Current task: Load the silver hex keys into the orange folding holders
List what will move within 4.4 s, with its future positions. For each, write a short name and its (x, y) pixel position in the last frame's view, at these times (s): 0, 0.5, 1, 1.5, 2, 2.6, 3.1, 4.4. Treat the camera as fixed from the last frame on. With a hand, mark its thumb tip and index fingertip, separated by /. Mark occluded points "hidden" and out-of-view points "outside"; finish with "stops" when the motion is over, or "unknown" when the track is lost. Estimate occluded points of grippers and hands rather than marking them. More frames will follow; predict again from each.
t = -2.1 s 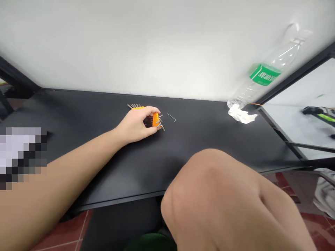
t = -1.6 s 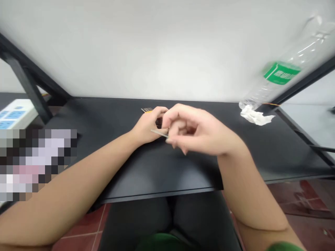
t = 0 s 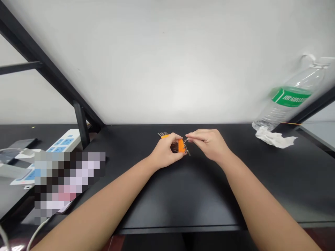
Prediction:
small silver hex key: hidden hidden hidden (193, 143) (186, 140) (187, 141) (185, 137) hidden
left hand: (185, 154)/(183, 143) (185, 152)/(182, 141) (186, 153)/(185, 140) (182, 145)/(189, 141) (181, 141)/(184, 137) (181, 143)/(186, 140) (184, 144)/(188, 142) (179, 141)/(179, 140)
right hand: (192, 139)/(185, 140) (188, 136)/(183, 130) (186, 140)/(180, 138) (198, 147)/(198, 147) (195, 146)/(193, 145) (194, 142)/(191, 146) (182, 140)/(187, 139) (181, 143)/(178, 144)

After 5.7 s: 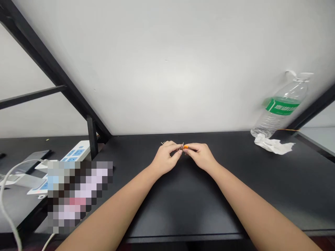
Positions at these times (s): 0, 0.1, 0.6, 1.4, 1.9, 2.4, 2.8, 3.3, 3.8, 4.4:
orange hex key holder: (186, 148) (184, 150) (184, 150) (170, 147) (179, 150) (192, 148) (190, 150) (186, 154) (180, 158) (181, 153)
orange hex key holder: hidden hidden hidden (161, 138) (161, 138) (166, 139) (169, 144) (167, 145) stops
left hand: (181, 150)/(185, 148) (181, 150)/(185, 145) (179, 151)/(186, 148) (164, 133)/(162, 137) (165, 135)/(164, 138) (168, 139)/(168, 143) (170, 145)/(172, 146) (172, 150)/(176, 143) (180, 158)/(180, 158) (181, 155)/(182, 157)
right hand: (185, 150)/(181, 151) (183, 151)/(180, 155) (182, 151)/(180, 154) (176, 156)/(173, 151) (179, 156)/(177, 149) (194, 150)/(189, 150) (196, 151)/(189, 150) (192, 155)/(189, 155) (186, 159)/(182, 159) (188, 153)/(187, 154)

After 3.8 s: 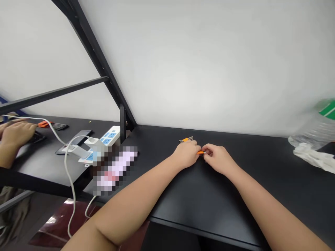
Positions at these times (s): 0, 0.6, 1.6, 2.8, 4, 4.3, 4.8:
orange hex key holder: (200, 153) (202, 148) (199, 145) (203, 146) (198, 144) (199, 143) (203, 144)
long silver hex key: hidden (206, 152) (214, 152) (211, 154) stops
left hand: (200, 153)/(200, 153) (202, 150)/(203, 153) (202, 148)/(203, 149) (204, 150)/(204, 152) (200, 145)/(201, 147) (200, 144)/(201, 147) (203, 146)/(204, 150)
right hand: (207, 155)/(203, 154) (211, 149)/(209, 150) (224, 150)/(220, 147) (208, 150)/(205, 148) (218, 150)/(218, 151) (213, 154)/(211, 152) (209, 149)/(206, 145)

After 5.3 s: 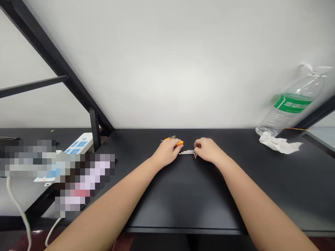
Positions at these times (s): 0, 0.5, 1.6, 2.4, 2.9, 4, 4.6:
right hand: (199, 148)/(197, 151) (190, 148)/(187, 145) (193, 145)/(190, 145) (196, 147)/(192, 144) (193, 149)/(188, 147) (198, 147)/(197, 147) (190, 146)/(188, 144)

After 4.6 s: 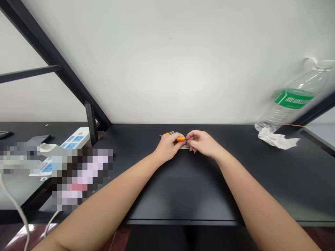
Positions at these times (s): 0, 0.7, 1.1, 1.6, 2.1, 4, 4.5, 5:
silver hex key: hidden hidden (185, 147) (187, 140) (186, 137) hidden hidden hidden
left hand: (184, 144)/(184, 143) (180, 141)/(181, 137) (179, 141)/(180, 138) (178, 140)/(180, 139) (177, 139)/(180, 137) (177, 142)/(180, 142) (178, 142)/(181, 142) (180, 142)/(182, 141)
right hand: (189, 144)/(186, 142) (199, 144)/(193, 147) (193, 152)/(191, 154) (196, 142)/(194, 145) (194, 138)/(190, 141) unknown

